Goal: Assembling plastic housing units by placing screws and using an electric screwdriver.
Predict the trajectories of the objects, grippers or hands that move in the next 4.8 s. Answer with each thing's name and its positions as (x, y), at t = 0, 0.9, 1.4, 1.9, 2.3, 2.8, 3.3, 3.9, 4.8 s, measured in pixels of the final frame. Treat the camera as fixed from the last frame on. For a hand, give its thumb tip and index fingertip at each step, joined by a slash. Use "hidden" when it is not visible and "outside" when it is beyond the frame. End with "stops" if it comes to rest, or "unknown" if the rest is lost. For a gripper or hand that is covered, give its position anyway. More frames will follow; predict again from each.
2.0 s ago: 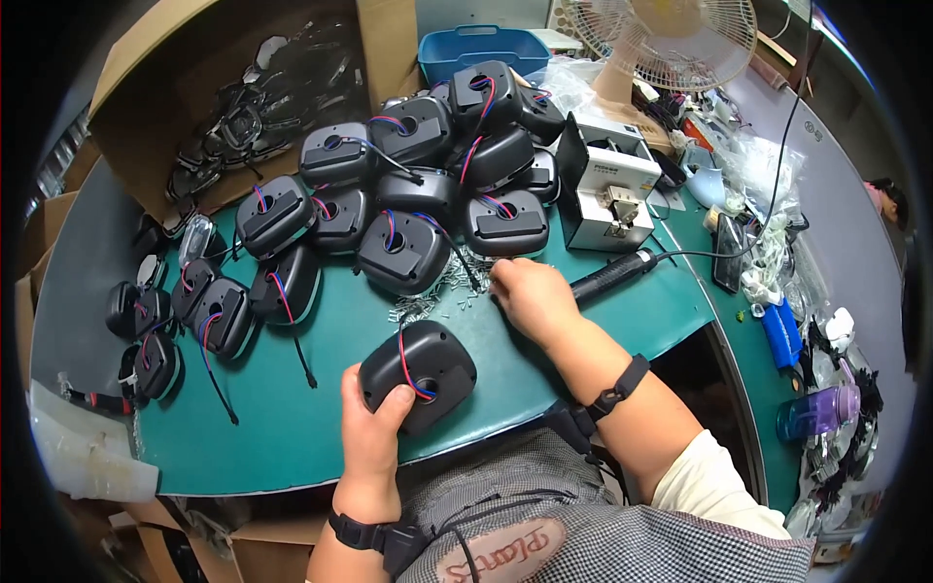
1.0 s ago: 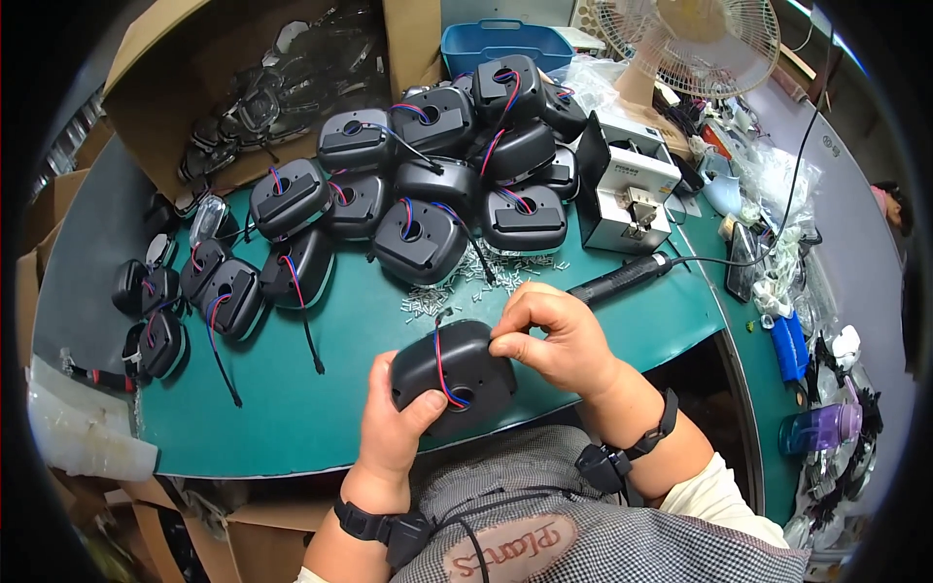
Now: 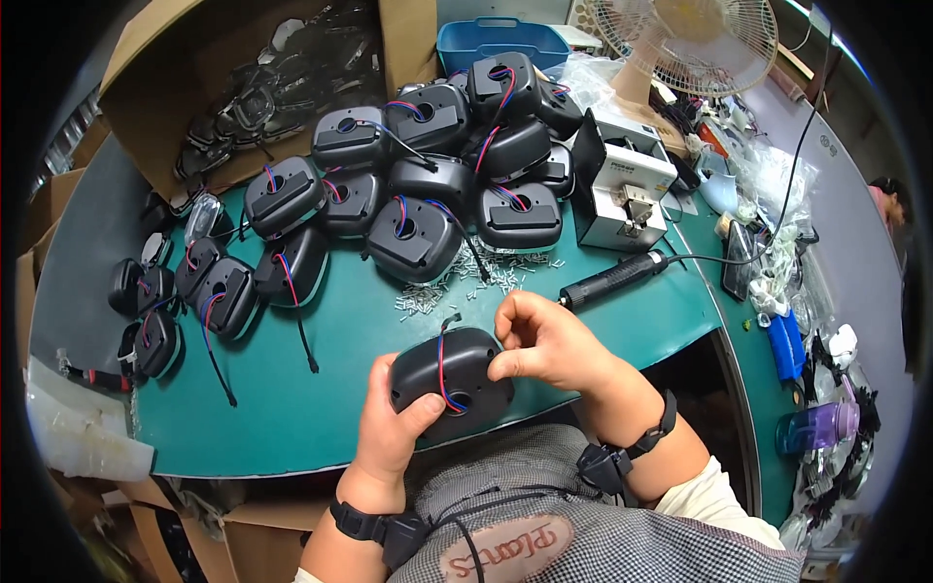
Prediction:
black plastic housing with wires: (452, 382) (421, 359) (423, 342) (431, 353) (435, 358) (437, 362) (441, 364) (428, 357) (421, 362)
left hand: (442, 396)/(417, 357) (395, 371)/(398, 337) (391, 357)/(396, 331) (398, 352)/(404, 332) (408, 356)/(408, 333) (414, 364)/(410, 336) (427, 372)/(408, 338) (399, 357)/(405, 334) (396, 359)/(391, 336)
right hand: (487, 360)/(503, 342) (487, 283)/(485, 276) (494, 278)/(492, 272) (526, 296)/(525, 286) (508, 366)/(506, 359) (501, 371)/(511, 365) (502, 374)/(522, 368) (528, 339)/(531, 337) (527, 345)/(532, 336)

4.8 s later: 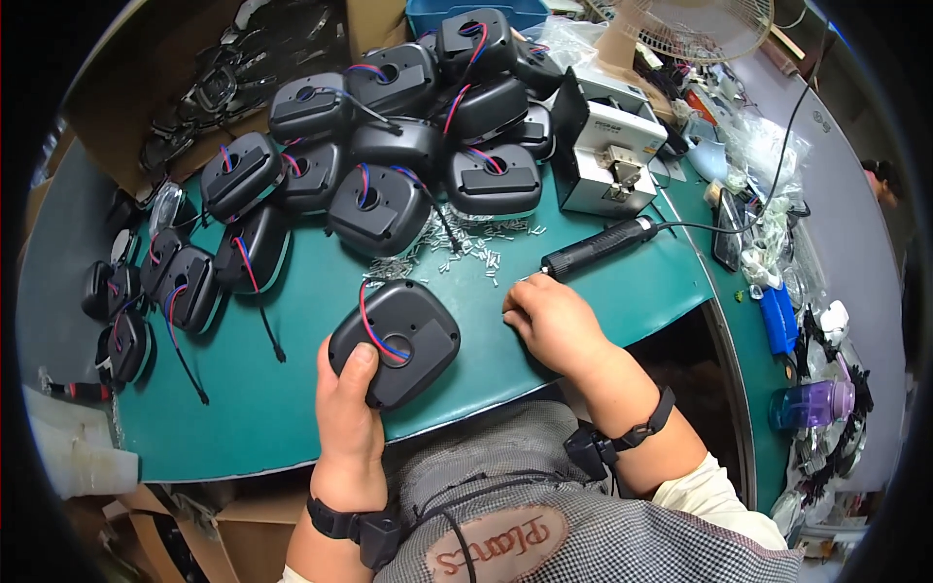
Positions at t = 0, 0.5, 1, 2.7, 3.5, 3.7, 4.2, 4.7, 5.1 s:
black plastic housing with wires: (395, 343) (407, 329) (429, 326) (418, 349) (428, 357) (426, 363) (454, 369) (447, 353) (442, 346)
black electric screwdriver: (596, 248) (596, 248) (596, 248) (596, 248) (596, 248) (596, 248) (596, 248) (604, 247) (687, 216)
left hand: (366, 342)/(361, 316) (373, 326)/(375, 311) (395, 322)/(405, 312) (406, 356)/(381, 328) (469, 379)/(407, 329) (470, 382)/(407, 332) (448, 381)/(415, 335) (437, 351)/(403, 313) (421, 336)/(402, 302)
right hand: (511, 319)/(516, 309) (505, 317)/(505, 313) (439, 413)/(430, 398) (486, 239)/(499, 230) (427, 401)/(414, 380) (427, 402)/(415, 371) (594, 245)/(610, 233) (573, 244)/(592, 239) (647, 248)/(711, 201)

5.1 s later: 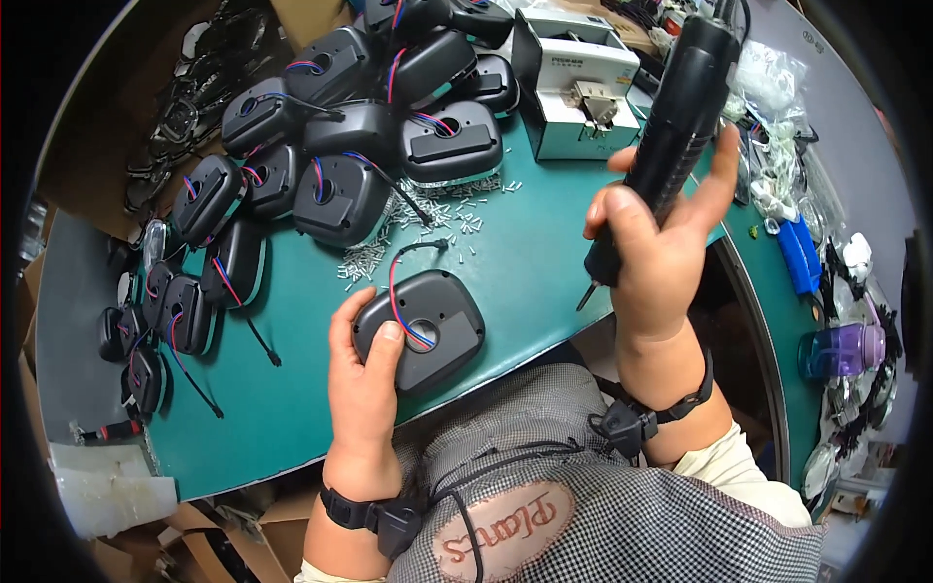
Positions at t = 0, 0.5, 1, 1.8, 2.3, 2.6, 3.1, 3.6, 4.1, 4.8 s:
black electric screwdriver: (666, 146) (669, 267) (621, 218) (593, 202) (593, 202) (593, 202) (593, 202) (591, 205) (660, 175) (648, 258)
right hand: (619, 191)/(694, 125) (695, 386)/(607, 210) (629, 195)/(635, 188) (484, 260)/(482, 254) (483, 313)/(478, 310) (479, 328)/(481, 327) (482, 323)/(484, 318) (557, 212)/(578, 195) (643, 170)/(652, 116) (730, 377)/(631, 203)

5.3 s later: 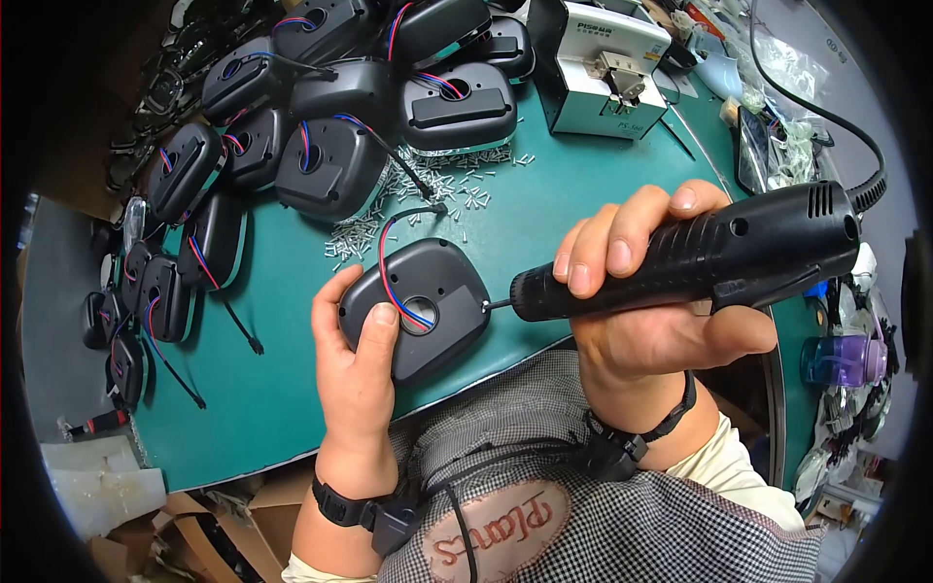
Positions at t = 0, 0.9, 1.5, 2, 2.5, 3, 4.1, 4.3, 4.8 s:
black electric screwdriver: (692, 258) (739, 285) (766, 324) (766, 334) (760, 338) (757, 334) (670, 387) (671, 366) (729, 213)
small silver screw: (485, 306) (474, 351) hidden hidden hidden hidden hidden hidden hidden
left hand: (385, 305)/(360, 271) (455, 371)/(460, 332) (427, 375)/(444, 371) (447, 395)/(451, 380) (477, 407)/(488, 413) (488, 406)/(441, 328) (422, 311)/(361, 269) (428, 311)/(374, 263) (440, 311)/(377, 259)
right hand: (775, 387)/(688, 188) (877, 377)/(810, 188) (886, 406)/(839, 225) (883, 416)/(836, 230) (889, 394)/(832, 226) (889, 400)/(830, 214) (654, 504)/(585, 256) (603, 514)/(546, 314) (807, 382)/(702, 124)

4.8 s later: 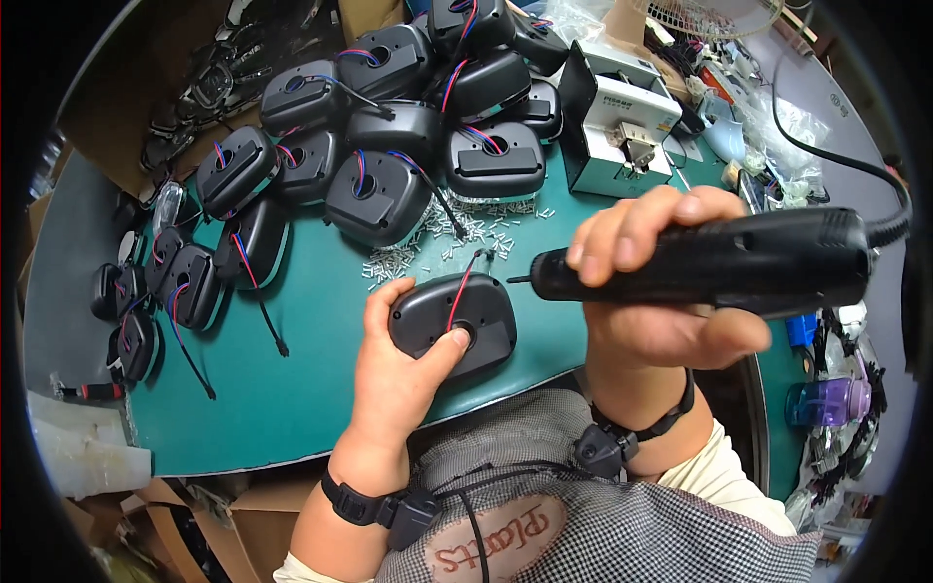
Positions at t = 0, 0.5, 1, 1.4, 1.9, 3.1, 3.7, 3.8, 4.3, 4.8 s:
black plastic housing with wires: (453, 326) (448, 328) (440, 326) (440, 334) (449, 331) (382, 389) (359, 559) hidden hidden hidden
black electric screwdriver: (700, 265) (620, 241) (578, 307) (495, 295) (502, 256) (635, 243) (593, 248) stops
black plastic housing with wires: (192, 286) (192, 286) (192, 286) (192, 286) (192, 286) (192, 286) (192, 286) (192, 286) (192, 286) (180, 330)
left hand: (464, 336)/(411, 285) (450, 330)/(415, 286) (460, 328)/(416, 283) (471, 331)/(422, 293) (468, 321)/(423, 295) (388, 388)/(351, 344) (337, 560)/(333, 556) (317, 539)/(320, 533) (164, 296)/(176, 311) (164, 338)/(178, 321)
right hand: (762, 386)/(685, 203) (631, 377)/(545, 220) (612, 497)/(509, 244) (421, 450)/(393, 272) (588, 374)/(448, 189) (708, 199)/(638, 197) (615, 230)/(650, 192) (618, 230)/(650, 190) (641, 258)/(674, 211) (524, 270)/(519, 241)

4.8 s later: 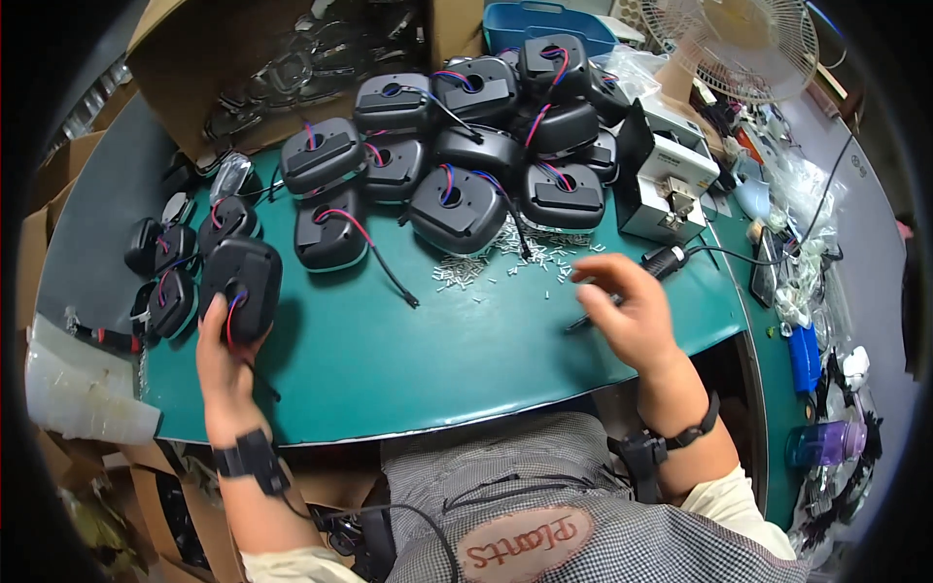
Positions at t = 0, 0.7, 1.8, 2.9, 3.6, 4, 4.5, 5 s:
black plastic housing with wires: (241, 290) (459, 342) (452, 342) (461, 374) (433, 355) (421, 335) (425, 343) (407, 350)
left hand: (219, 295)/(233, 283) (440, 350)/(426, 317) (434, 350)/(416, 317) (450, 392)/(428, 342) (414, 369)/(400, 335) (393, 343)/(386, 318) (393, 349)/(388, 319) (366, 353)/(388, 328)
right hand: (586, 291)/(584, 267) (540, 266)/(543, 249) (522, 254)/(526, 249) (503, 345)/(518, 324) (498, 263)/(505, 260) (522, 265)/(519, 260) (490, 336)/(493, 332) (492, 306)/(499, 287)

